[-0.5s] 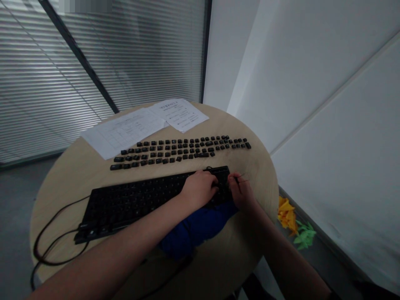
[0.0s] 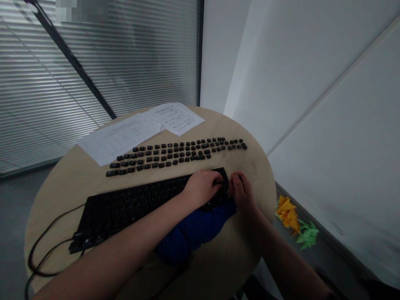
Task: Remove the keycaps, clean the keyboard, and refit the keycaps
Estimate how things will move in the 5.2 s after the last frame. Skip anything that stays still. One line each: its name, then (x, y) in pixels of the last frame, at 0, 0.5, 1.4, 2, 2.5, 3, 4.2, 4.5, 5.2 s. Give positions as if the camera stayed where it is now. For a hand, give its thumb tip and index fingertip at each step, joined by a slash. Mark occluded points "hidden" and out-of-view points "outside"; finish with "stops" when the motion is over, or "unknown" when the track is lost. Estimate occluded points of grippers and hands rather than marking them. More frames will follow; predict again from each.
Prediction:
wire keycap puller: (235, 180) (247, 176) (242, 177) (234, 178) (233, 179) (240, 178) (258, 175) (258, 174) (88, 230)
small black keycap: (221, 182) (219, 153) (215, 159) stops
small black keycap: hidden hidden hidden hidden hidden (223, 182) (220, 153) (221, 160) (221, 160)
left hand: (218, 186)/(221, 184) (217, 156)/(218, 154) (215, 173)/(218, 171) (219, 188)/(222, 185) (221, 187)/(222, 185) (222, 185)/(221, 183) (218, 152)/(216, 149) (142, 146)/(141, 146) (69, 256)/(82, 242)
right hand: (233, 176)/(231, 182) (245, 171)/(240, 177) (237, 176)/(233, 181) (228, 177)/(225, 180) (228, 179)/(225, 181) (235, 176)/(233, 179) (256, 172)/(251, 176) (252, 170)/(252, 171) (76, 239)/(87, 238)

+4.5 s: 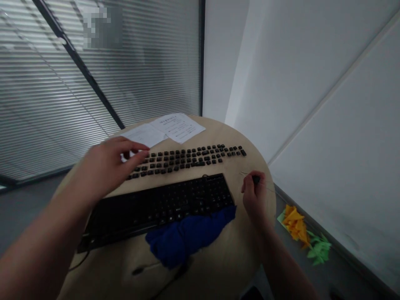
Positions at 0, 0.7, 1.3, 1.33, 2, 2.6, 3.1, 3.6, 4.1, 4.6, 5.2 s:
wire keycap puller: (255, 179) (96, 229) (98, 234) (98, 234) (101, 229) (106, 226) (127, 204) (112, 223) (121, 212) (124, 211) (112, 212)
wide black keycap: hidden hidden hidden hidden hidden (93, 242) (90, 207) (120, 192) (122, 193) (116, 193) (117, 193)
left hand: (146, 152)/(146, 152) (77, 255)/(89, 242) (86, 250)/(95, 240) (86, 251)/(95, 240) (86, 251)/(95, 242) (85, 249)/(93, 241) (81, 211)/(88, 205) (113, 198)/(118, 194) (116, 196)/(120, 193) (110, 196)/(113, 192) (87, 245)/(91, 239)
right hand: (249, 175)/(249, 177) (85, 237)/(94, 237) (87, 248)/(94, 247) (88, 247)/(94, 246) (87, 243)/(94, 243) (92, 234)/(100, 239) (115, 208)/(121, 212) (92, 231)/(101, 232) (106, 216)/(111, 222) (109, 215)/(115, 219) (99, 217)/(111, 221)

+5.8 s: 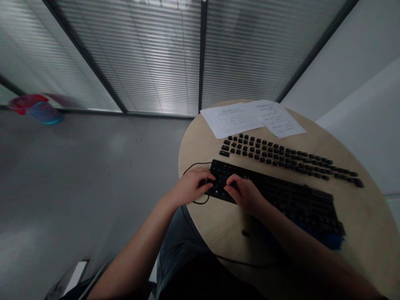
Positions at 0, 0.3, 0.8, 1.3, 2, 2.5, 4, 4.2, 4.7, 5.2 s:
wire keycap puller: (234, 183) (236, 184) (247, 182) (272, 190) (268, 189) (261, 180) (284, 179) (278, 194) (283, 195) (250, 183)
small black keycap: hidden hidden (228, 182) (235, 155) (230, 153) (238, 155) stops
left hand: (212, 185)/(217, 183) (211, 185)/(216, 181) (225, 185)/(231, 183) (234, 156)/(237, 155) (230, 155)/(231, 155) (230, 179)/(236, 178) (240, 159)/(243, 159) (239, 157)/(242, 157) (237, 156)/(239, 155) (229, 191)/(235, 189)
right hand: (225, 186)/(227, 189) (226, 187)/(229, 189) (237, 182)/(237, 186) (261, 187)/(260, 190) (259, 188)/(256, 190) (250, 181)/(249, 184) (271, 177)/(269, 180) (270, 190)/(268, 193) (272, 193)/(272, 195) (241, 184)/(241, 187)

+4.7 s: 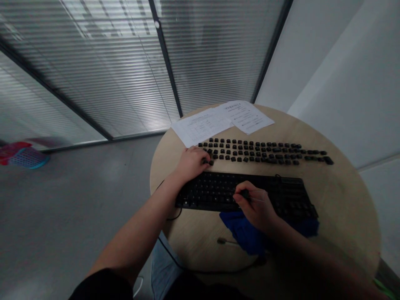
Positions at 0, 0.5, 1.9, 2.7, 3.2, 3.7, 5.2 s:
wire keycap puller: (245, 195) (218, 189) (273, 177) (266, 185) (224, 187) (223, 197) (263, 191)
left hand: (207, 164)/(208, 162) (200, 201)/(205, 198) (219, 167)/(220, 166) (214, 163)/(215, 160) (204, 197)/(210, 194) (208, 202)/(211, 194) (223, 164)/(225, 162)
right hand: (235, 195)/(236, 197) (208, 192)/(210, 194) (258, 173)/(257, 177) (254, 185)/(255, 188) (214, 191)/(217, 193) (214, 200)/(216, 203) (253, 191)/(252, 194)

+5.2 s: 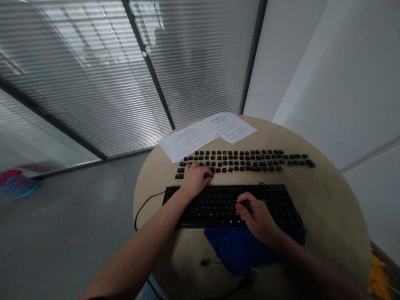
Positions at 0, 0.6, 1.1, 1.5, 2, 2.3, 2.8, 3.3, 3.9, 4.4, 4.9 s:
wire keycap puller: (246, 204) (215, 204) (209, 216) (214, 209) (211, 216) (214, 211) (261, 198) (254, 214) (229, 203) (217, 208) (227, 207)
small black keycap: hidden hidden hidden hidden hidden (202, 213) (212, 180) (217, 176) stops
left hand: (209, 178)/(211, 176) (191, 217)/(196, 211) (195, 219)/(199, 212) (197, 221)/(200, 212) (197, 221)/(200, 212) (199, 219)/(203, 213) (212, 183)/(214, 181) (216, 179)/(218, 178) (203, 215)/(209, 209) (202, 220)/(209, 210) (204, 220)/(208, 210)
right hand: (236, 205)/(236, 208) (205, 210)/(208, 212) (202, 220)/(204, 221) (204, 213)/(207, 217) (202, 220)/(204, 221) (206, 214)/(207, 217) (249, 198)/(250, 202) (243, 211)/(243, 215) (218, 208)/(219, 212) (208, 215)/(211, 218) (215, 211)/(217, 215)

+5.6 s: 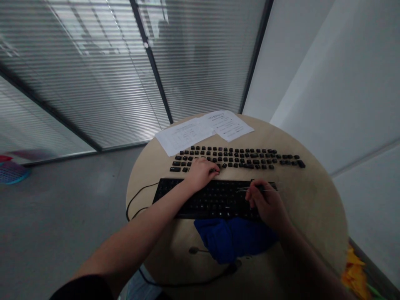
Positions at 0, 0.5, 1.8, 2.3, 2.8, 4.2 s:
wire keycap puller: (258, 189) (248, 195) (219, 204) (243, 195) (259, 191) (223, 201)
small black keycap: hidden hidden (197, 205) (215, 191) (222, 170) (217, 172)
left hand: (216, 173)/(218, 172) (216, 173)/(217, 172) (198, 208)/(202, 203) (213, 194)/(217, 191) (222, 171)/(224, 170) (202, 209)/(206, 204)
right hand: (250, 185)/(252, 189) (238, 195)/(240, 198) (210, 204)/(212, 208) (231, 195)/(234, 198) (249, 188)/(249, 190) (217, 201)/(215, 204)

